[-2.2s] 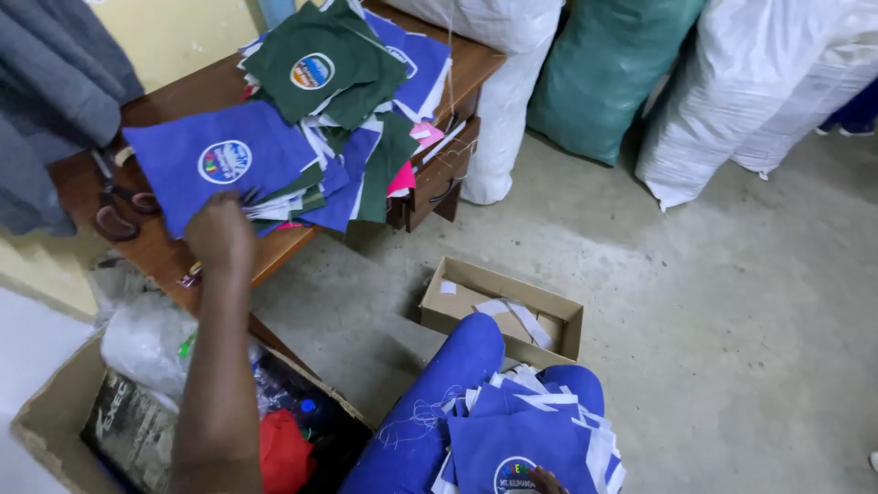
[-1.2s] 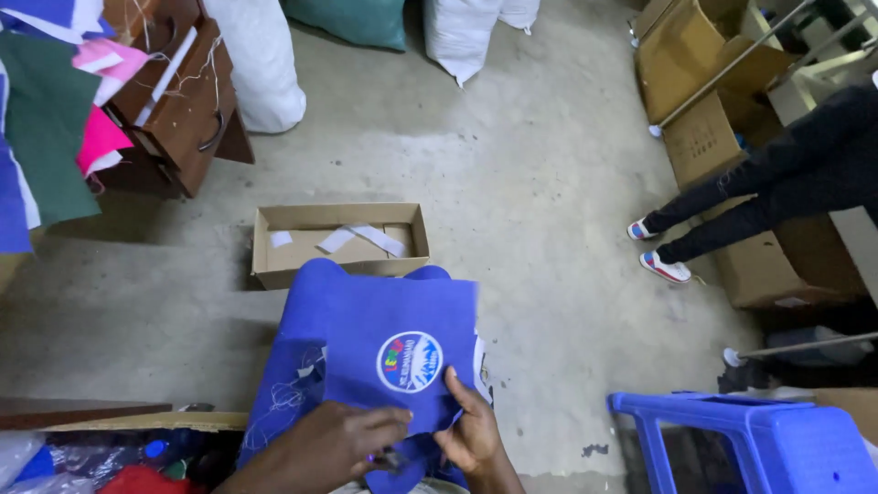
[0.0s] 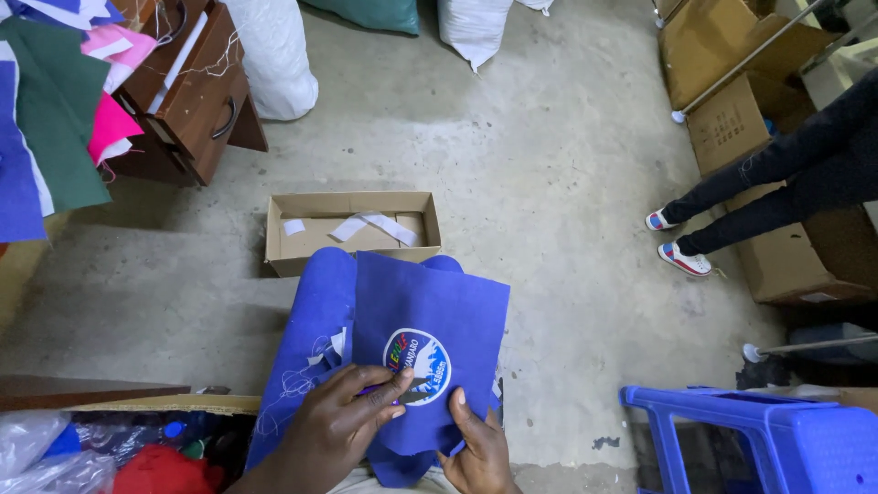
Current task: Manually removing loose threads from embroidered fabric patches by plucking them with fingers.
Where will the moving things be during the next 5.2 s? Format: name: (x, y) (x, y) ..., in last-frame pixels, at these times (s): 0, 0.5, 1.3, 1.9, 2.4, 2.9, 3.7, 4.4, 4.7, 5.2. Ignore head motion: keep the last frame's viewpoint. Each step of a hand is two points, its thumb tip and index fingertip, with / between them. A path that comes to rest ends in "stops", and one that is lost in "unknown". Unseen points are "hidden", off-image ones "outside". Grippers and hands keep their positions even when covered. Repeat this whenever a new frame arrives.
blue fabric patch with round embroidered logo: (424, 350) (420, 349) (405, 369) (419, 388) (411, 394) (409, 399) (403, 401) stops
small dark thread snips: (410, 394) (408, 392) (399, 382) (404, 404) (404, 402) (406, 404) (393, 413) (382, 420) (384, 417) (401, 406)
left hand: (395, 415)/(412, 374) (393, 410)/(407, 371) (377, 403)/(399, 366) (392, 421)/(407, 385) (396, 417)/(406, 381) (398, 418)/(407, 382) (375, 426)/(389, 395) (376, 420)/(391, 389) stops
right hand: (463, 392)/(440, 365) (464, 391)/(440, 365) (437, 429)/(428, 384) (453, 388)/(440, 365) (450, 389)/(437, 373) (444, 393)/(430, 380) (438, 391)/(431, 371) (434, 395)/(427, 380) stops

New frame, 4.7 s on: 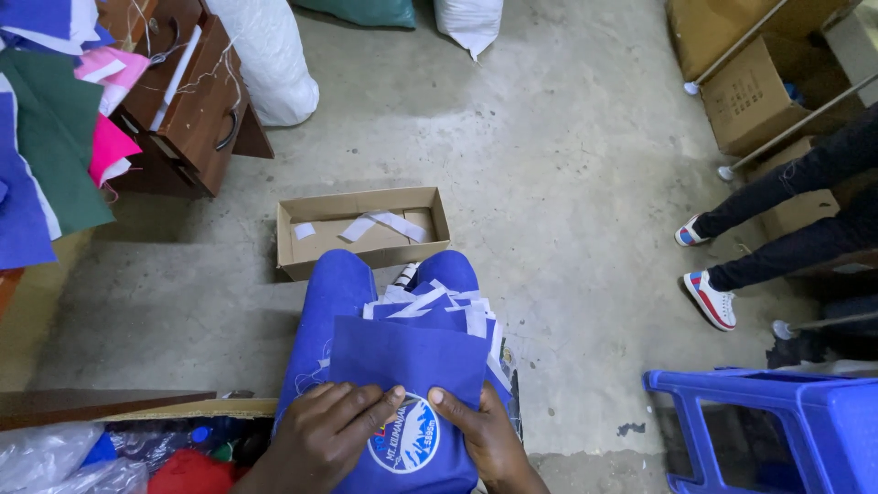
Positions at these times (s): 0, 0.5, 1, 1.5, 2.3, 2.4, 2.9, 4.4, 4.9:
blue fabric patch with round embroidered logo: (406, 405) (409, 405) (409, 408) (418, 393) (428, 390) stops
small dark thread snips: (390, 419) (407, 406) (397, 417) (413, 419) (421, 434) (421, 433) (426, 438) hidden (423, 434)
left hand: (380, 421)/(395, 389) (385, 425)/(400, 389) (384, 423)/(402, 390) (403, 435)/(411, 399) (412, 450)/(420, 412) (411, 450)/(419, 412) (414, 452)/(425, 421) (411, 440)/(422, 415) (414, 450)/(424, 413)
right hand: (440, 393)/(435, 376) (441, 393)/(432, 381) (440, 394)/(431, 380) (454, 379)/(440, 363) (460, 369)/(445, 373) stops

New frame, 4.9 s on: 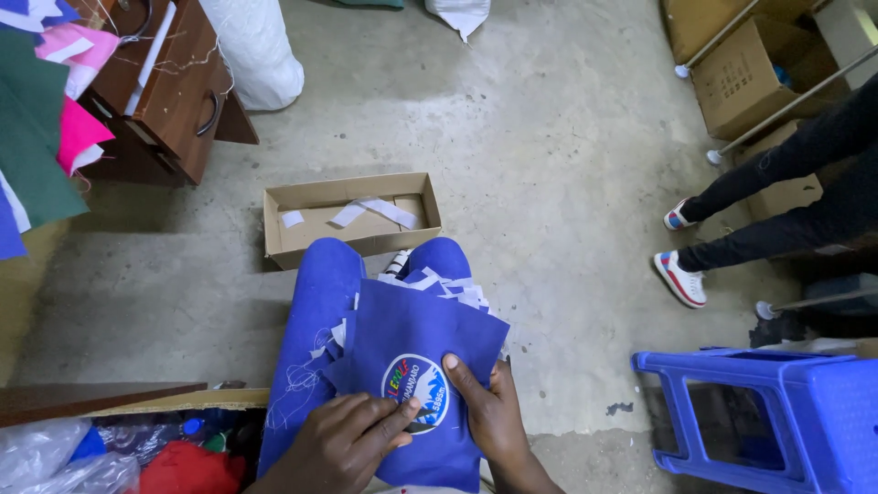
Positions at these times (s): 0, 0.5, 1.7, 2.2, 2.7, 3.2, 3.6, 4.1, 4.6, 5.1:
blue fabric patch with round embroidered logo: (418, 380) (417, 383) (413, 394) (441, 353) (442, 351) (433, 353) (435, 354) (431, 355) (437, 351) (443, 351)
small dark thread snips: (414, 424) (420, 423) hidden (404, 411) (409, 411) (407, 403) (405, 405) (404, 403) (403, 401) (399, 389)
left hand: (405, 440)/(415, 404) (410, 440)/(417, 404) (394, 410)/(398, 376) (392, 431)/(393, 395) (397, 427)/(395, 391) (394, 426)/(396, 391) (395, 422)/(391, 391) (391, 423)/(390, 394) (391, 419)/(391, 383) (392, 411)/(386, 375)
right hand: (452, 360)/(436, 360) (449, 364)/(432, 371) (434, 425)/(418, 384) (476, 378)/(453, 359) (473, 380)/(463, 357) (463, 380)/(448, 363) (467, 378)/(448, 365) (466, 375)/(446, 369) (467, 383)/(460, 351) (459, 389)/(464, 355)

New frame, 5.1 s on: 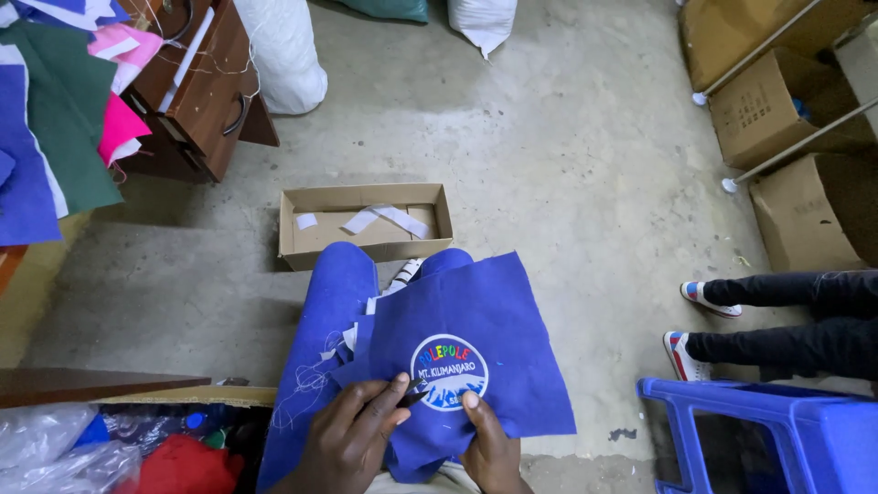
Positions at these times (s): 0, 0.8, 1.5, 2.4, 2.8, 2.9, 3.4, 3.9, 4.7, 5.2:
blue fabric patch with round embroidered logo: (456, 360) (450, 357) (449, 360) (450, 362) (450, 364) (450, 364) (451, 370) (448, 369) (447, 374) (447, 380)
left hand: (404, 415)/(402, 379) (401, 409)/(396, 375) (402, 412)/(401, 379) (402, 424)/(410, 388) (404, 425)/(412, 387) (398, 420)/(408, 386) (407, 419)/(409, 391) (408, 422)/(409, 396) (394, 415)/(394, 383) (402, 424)/(404, 390)
right hand: (470, 399)/(475, 365) (474, 390)/(446, 374) (478, 389)/(448, 370) (486, 392)/(460, 378) (482, 391)/(456, 380) (483, 391)/(455, 381) (488, 389)/(467, 379) (474, 414)/(468, 392) (484, 395)/(466, 387) (480, 399)/(461, 393)

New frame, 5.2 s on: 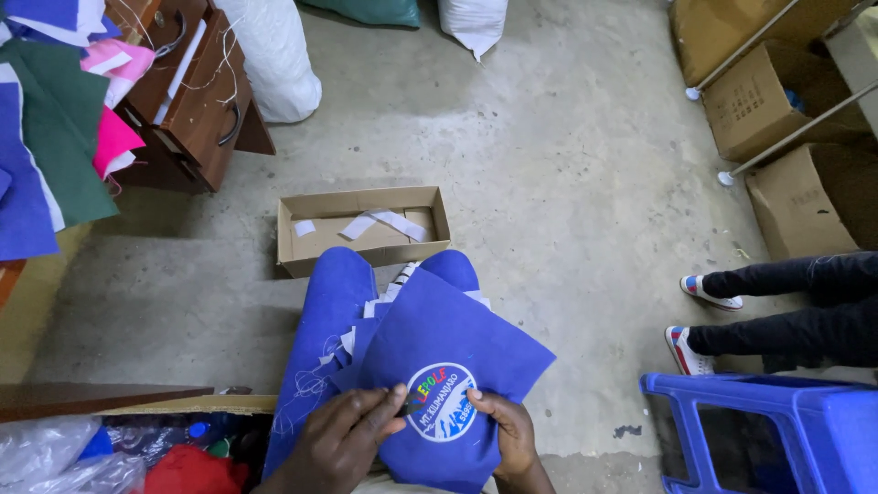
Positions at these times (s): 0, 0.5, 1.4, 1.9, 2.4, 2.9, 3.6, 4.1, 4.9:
small dark thread snips: (403, 409) hidden hidden hidden hidden hidden hidden (415, 430) hidden
left hand: (400, 426)/(401, 392) (388, 418)/(400, 386) (389, 428)/(401, 409) (389, 418)/(403, 391) (386, 422)/(397, 393) (388, 422)/(399, 393) (389, 421)/(400, 394) (399, 447)/(408, 412) (395, 423)/(397, 391)
right hand: (479, 399)/(460, 393) (473, 398)/(457, 388) (472, 404)/(458, 393) (467, 411)/(455, 381) (472, 404)/(458, 380) (468, 407)/(460, 372) (467, 407)/(459, 371) (468, 394)/(457, 382) (469, 407)/(456, 387)

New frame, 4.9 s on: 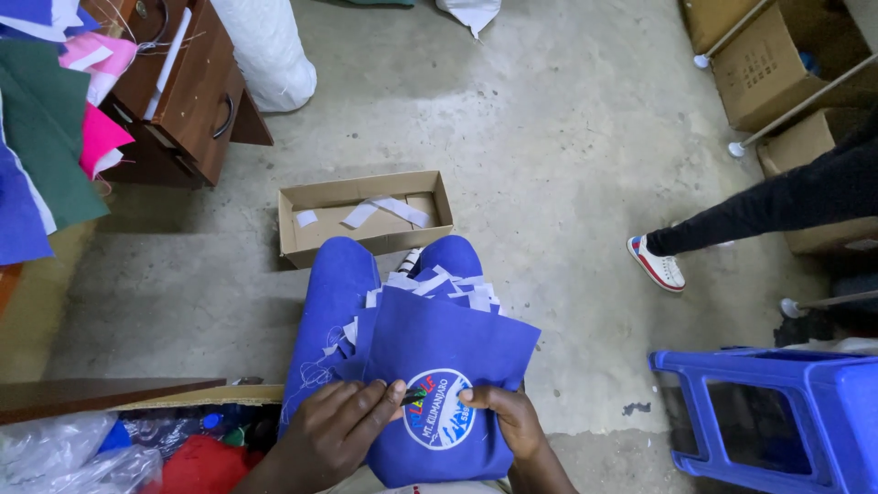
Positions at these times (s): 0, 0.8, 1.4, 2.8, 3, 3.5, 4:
blue fabric patch with round embroidered logo: (443, 388) (441, 387) (445, 386) (442, 387) (441, 386) (441, 386) (448, 356)
small dark thread snips: hidden (408, 433) (413, 432) (421, 418) (416, 420) (414, 414) (412, 407)
left hand: (397, 417)/(397, 386) (403, 451)/(409, 411) (407, 451)/(412, 411) (411, 436)/(419, 412) (408, 435)/(415, 410) (409, 430)/(413, 408) (409, 426)/(407, 390)
right hand: (473, 398)/(460, 378) (471, 394)/(460, 363) (473, 394)/(462, 361) (467, 394)/(452, 374) (466, 396)/(455, 362) (468, 397)/(459, 358) (473, 380)/(460, 354)

